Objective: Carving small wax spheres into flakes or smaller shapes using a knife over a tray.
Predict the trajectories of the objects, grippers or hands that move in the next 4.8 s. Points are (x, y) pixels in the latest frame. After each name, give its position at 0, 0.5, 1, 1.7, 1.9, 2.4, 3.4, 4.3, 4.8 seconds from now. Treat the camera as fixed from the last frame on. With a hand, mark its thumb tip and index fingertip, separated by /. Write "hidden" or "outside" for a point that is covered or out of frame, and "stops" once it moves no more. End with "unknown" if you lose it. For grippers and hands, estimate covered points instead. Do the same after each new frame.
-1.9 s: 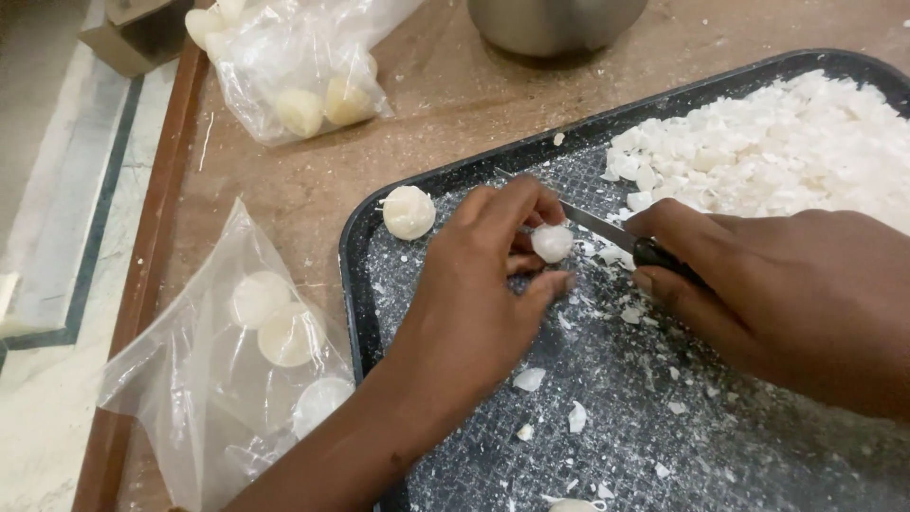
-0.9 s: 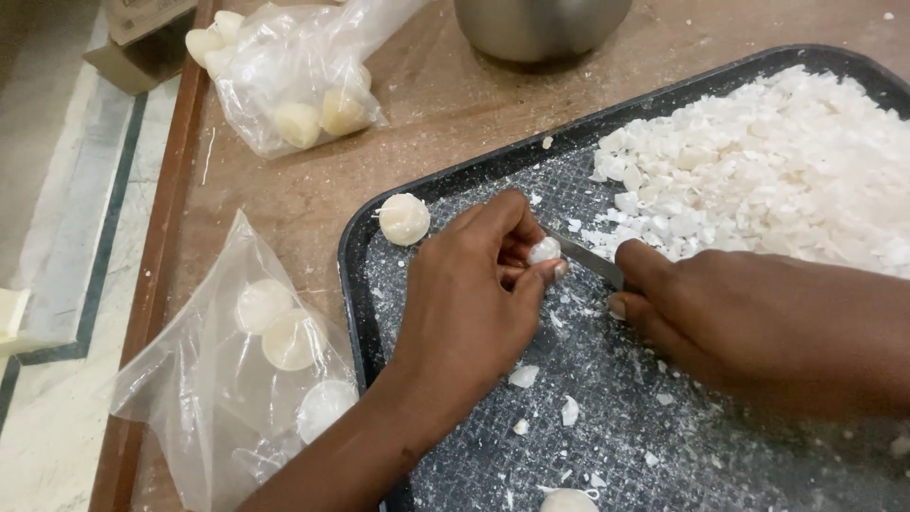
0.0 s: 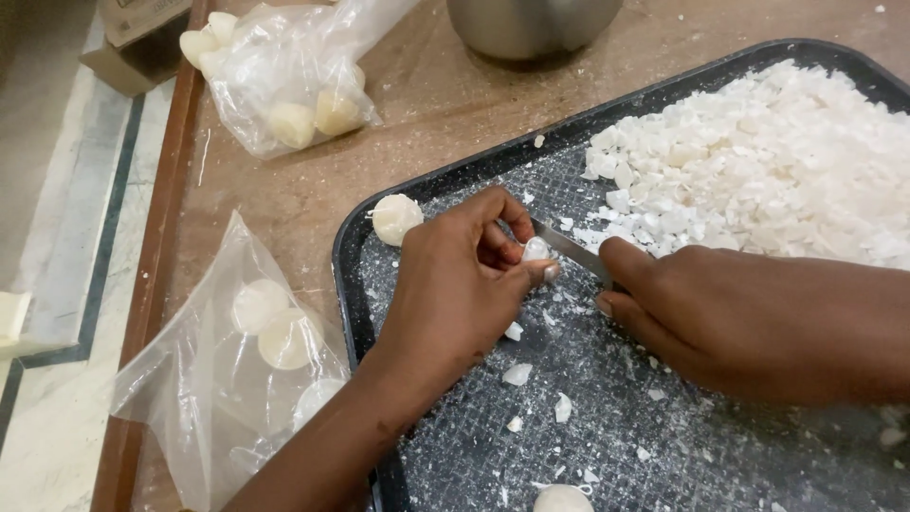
knife with blue and black handle: (597, 266) (607, 262) (597, 278) (574, 268) (614, 286) (626, 269) (664, 277) (754, 130) (705, 185)
small translucent white wax piece: (536, 250) (530, 256) (528, 257) (527, 261) (525, 259) (517, 250) (539, 247) (545, 265) (544, 270)
left hand: (549, 269)/(525, 250) (549, 278)/(516, 259) (542, 274)/(508, 266) (539, 283)/(503, 273) (538, 280)/(508, 263) (504, 254)/(512, 232) (541, 270)/(549, 220) (556, 290)/(543, 261) (556, 294)/(541, 263)
right hand: (607, 319)/(641, 317) (612, 304)/(645, 304) (611, 337)/(644, 335) (587, 323)/(617, 315) (602, 322)/(625, 296) (655, 261)/(588, 232) (595, 289)/(614, 277) (682, 126)/(691, 214) (624, 171)/(648, 242)

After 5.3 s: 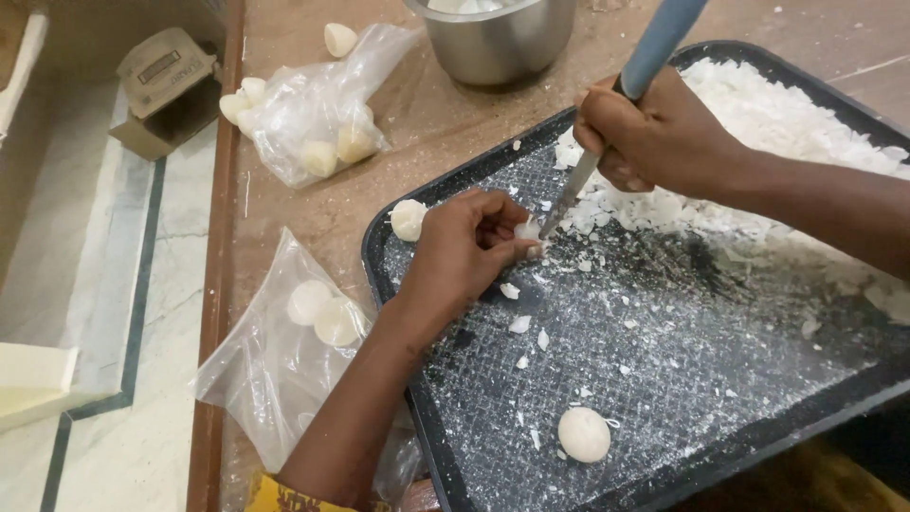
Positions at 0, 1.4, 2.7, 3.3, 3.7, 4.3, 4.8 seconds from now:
knife with blue and black handle: (627, 91) (701, 231) (568, 245) (554, 243) (545, 242) (589, 242) (550, 239)
left hand: (539, 248)/(525, 226) (542, 262)/(535, 228) (531, 259)/(512, 231) (528, 258)/(510, 237) (527, 260)/(510, 240) (521, 254)/(512, 234) (522, 248)/(505, 238)
right hand: (586, 107)/(606, 154) (861, 278)/(726, 276) (656, 285)/(590, 247) (634, 275)/(570, 250) (634, 266)/(564, 244) (623, 260)/(565, 235) (625, 270)/(570, 238)

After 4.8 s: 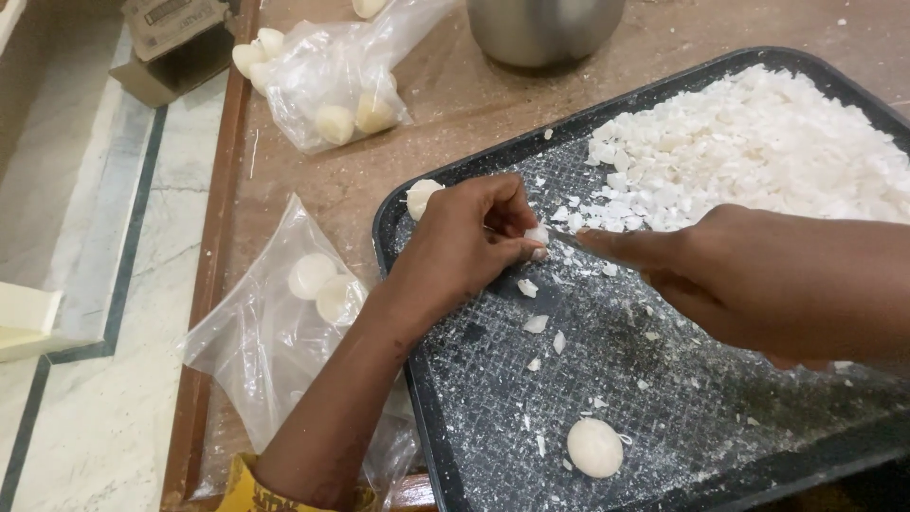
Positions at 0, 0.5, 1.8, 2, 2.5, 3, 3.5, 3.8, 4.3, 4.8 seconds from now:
knife with blue and black handle: (573, 240) (560, 246) (575, 258) (582, 246) (580, 244) (564, 239) (558, 209) (634, 245) (579, 238) (813, 298)
left hand: (544, 247)/(526, 236) (539, 250)/(522, 238) (544, 254)/(527, 238) (543, 254)/(524, 239) (548, 258)/(524, 242) (553, 261)/(531, 242) (549, 250)/(538, 238) (540, 247)/(540, 231) (543, 249)/(542, 231) (551, 241)/(544, 224)
right hand: (653, 282)/(594, 242) (644, 285)/(578, 245) (656, 308)/(596, 259) (664, 301)/(602, 247) (655, 283)/(592, 243) (644, 278)/(588, 245) (637, 241)/(568, 205) (666, 265)/(601, 230) (661, 262)/(590, 239) (728, 254)/(587, 214)

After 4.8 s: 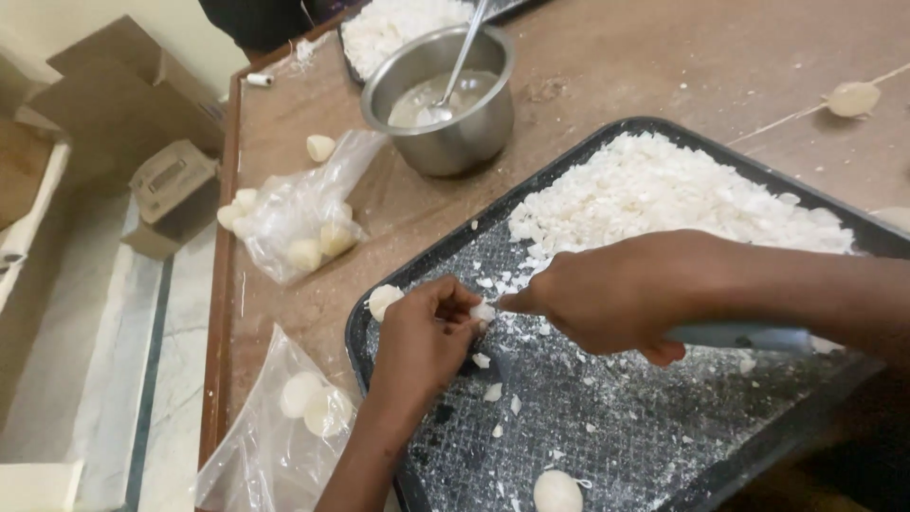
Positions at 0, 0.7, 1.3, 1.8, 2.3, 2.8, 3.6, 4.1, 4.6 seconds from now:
knife with blue and black handle: (682, 333) (667, 353) (559, 323) (556, 321) (554, 328) (547, 316) (555, 306) stops
right hand: (608, 311)/(506, 295) (613, 331)/(497, 288) (578, 340)/(524, 308) (581, 336)/(528, 316) (568, 346)/(515, 320) (583, 306)/(500, 304) (584, 308)/(526, 301) (579, 301)/(517, 299) (571, 306)/(509, 299)

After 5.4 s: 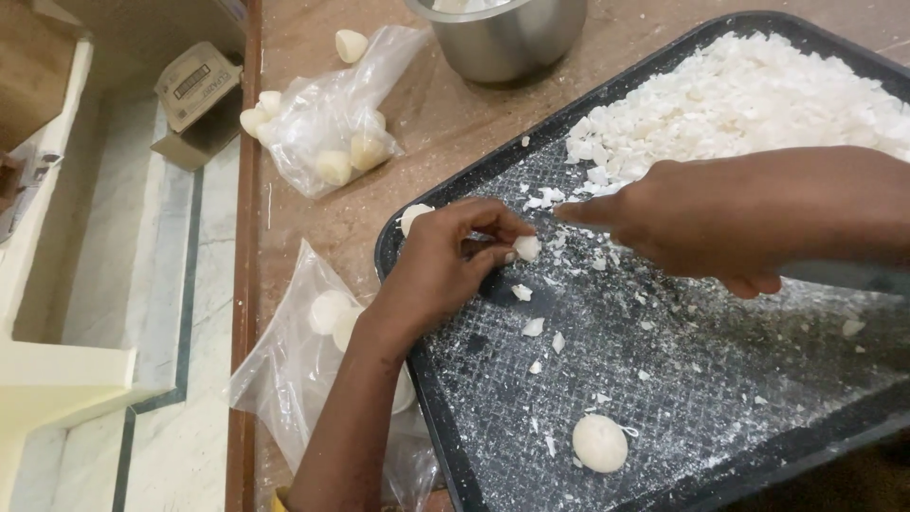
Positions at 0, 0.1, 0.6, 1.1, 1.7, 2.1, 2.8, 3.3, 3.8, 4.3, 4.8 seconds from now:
knife with blue and black handle: (603, 228) (598, 228) (595, 250) (608, 255) (612, 258) (611, 262) (588, 269) (606, 251) (615, 249) (614, 268) (611, 268)
left hand: (512, 253)/(525, 232) (516, 262)/(530, 232) (518, 262)/(527, 237) (530, 265)/(527, 244) (530, 265)/(517, 250) (530, 268)/(519, 252) (529, 269)/(519, 253) (531, 265)/(518, 256) (521, 271)/(521, 255) stops
right hand: (662, 237)/(577, 207) (678, 271)/(574, 211) (664, 274)/(564, 235) (668, 256)/(569, 238) (684, 251)/(578, 239) (646, 268)/(571, 241) (653, 272)/(553, 238) (640, 248)/(568, 236) (677, 268)/(587, 233) (648, 273)/(579, 258) (642, 272)/(574, 251)

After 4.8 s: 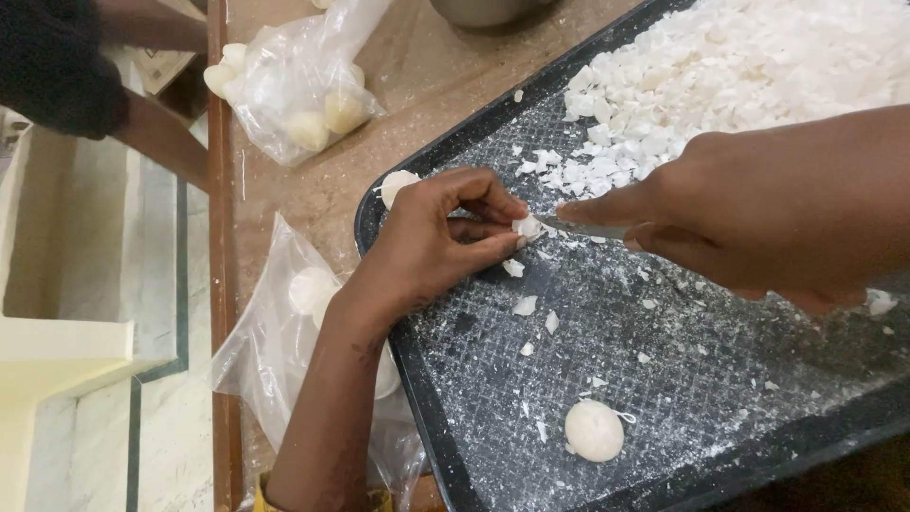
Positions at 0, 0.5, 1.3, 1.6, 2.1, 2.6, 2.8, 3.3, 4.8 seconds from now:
knife with blue and black handle: (619, 232) (607, 240) (610, 233) (539, 223) (536, 221) (548, 220) (549, 220) (548, 219) (578, 264)
left hand: (518, 238)/(516, 223) (518, 240)/(515, 224) (517, 244)/(515, 226) (528, 248)/(510, 226) (526, 250)/(510, 232) (517, 246)/(517, 228) (520, 249)/(516, 226) (526, 257)/(526, 219) (528, 240)/(509, 223)
right hand: (655, 236)/(577, 215) (657, 252)/(570, 226) (667, 234)/(566, 221) (690, 271)/(570, 233) (673, 304)/(572, 232) (718, 289)/(579, 229) (682, 299)/(578, 232) (650, 303)/(577, 224) (655, 373)/(606, 272)

